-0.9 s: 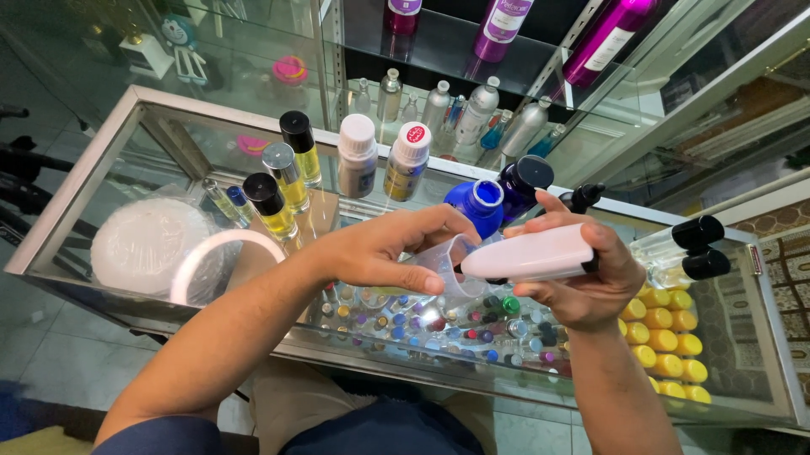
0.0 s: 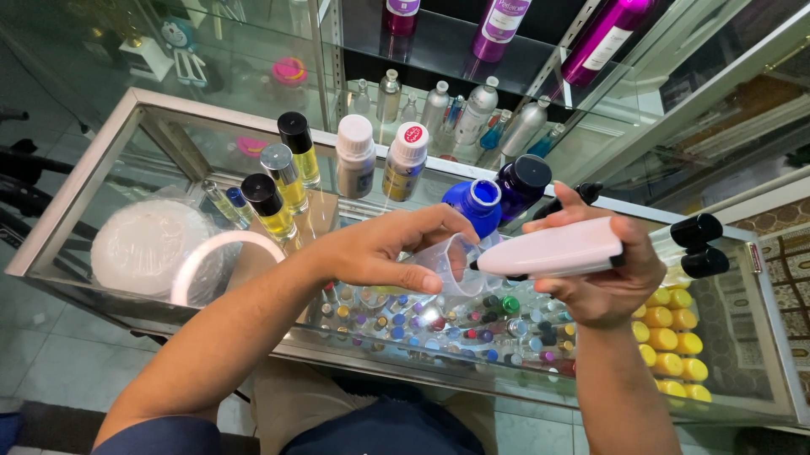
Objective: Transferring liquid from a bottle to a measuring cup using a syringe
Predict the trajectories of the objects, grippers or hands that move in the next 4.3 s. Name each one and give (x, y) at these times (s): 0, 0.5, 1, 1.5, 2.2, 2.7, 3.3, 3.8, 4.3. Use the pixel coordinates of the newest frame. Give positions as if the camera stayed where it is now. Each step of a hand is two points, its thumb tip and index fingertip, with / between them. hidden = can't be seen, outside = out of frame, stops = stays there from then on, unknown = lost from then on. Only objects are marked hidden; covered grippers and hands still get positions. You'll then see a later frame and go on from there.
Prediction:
white handheld electric mixer: (552, 250) (521, 256) (560, 248) (542, 253) (540, 251) (547, 248) (523, 254) (572, 243) (533, 248)
right hand: (541, 287)/(618, 224) (512, 296)/(575, 230) (552, 288)/(631, 222) (533, 290)/(610, 226) (530, 285)/(607, 226) (537, 284)/(615, 221) (512, 291)/(579, 226) (559, 276)/(646, 215) (520, 287)/(593, 221)

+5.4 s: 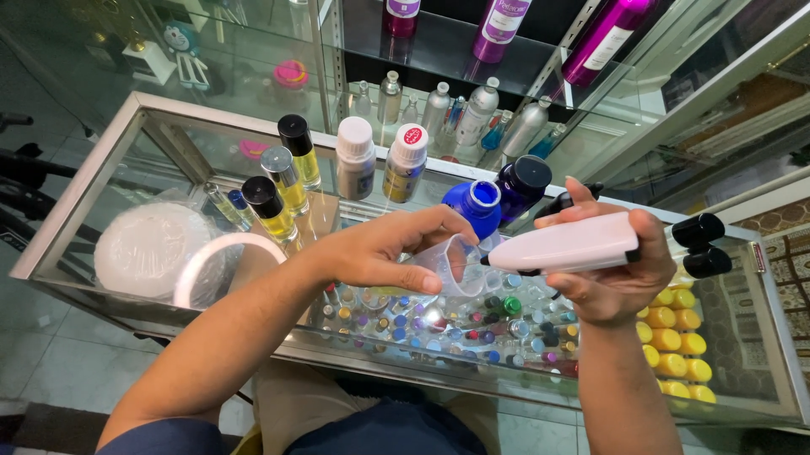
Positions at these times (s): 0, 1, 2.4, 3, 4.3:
clear plastic measuring cup: (448, 267) (448, 268) (448, 271) (447, 266) (414, 213)
white handheld electric mixer: (564, 245) (528, 250) (615, 219) (616, 219) (539, 263)
left hand: (438, 287)/(472, 247) (437, 285)/(474, 247) (435, 290)/(477, 246) (432, 285)/(472, 240) (434, 258)/(426, 187)
right hand: (554, 279)/(636, 217) (517, 288)/(591, 223) (617, 242)/(695, 184) (622, 245)/(698, 182) (538, 292)/(521, 237)

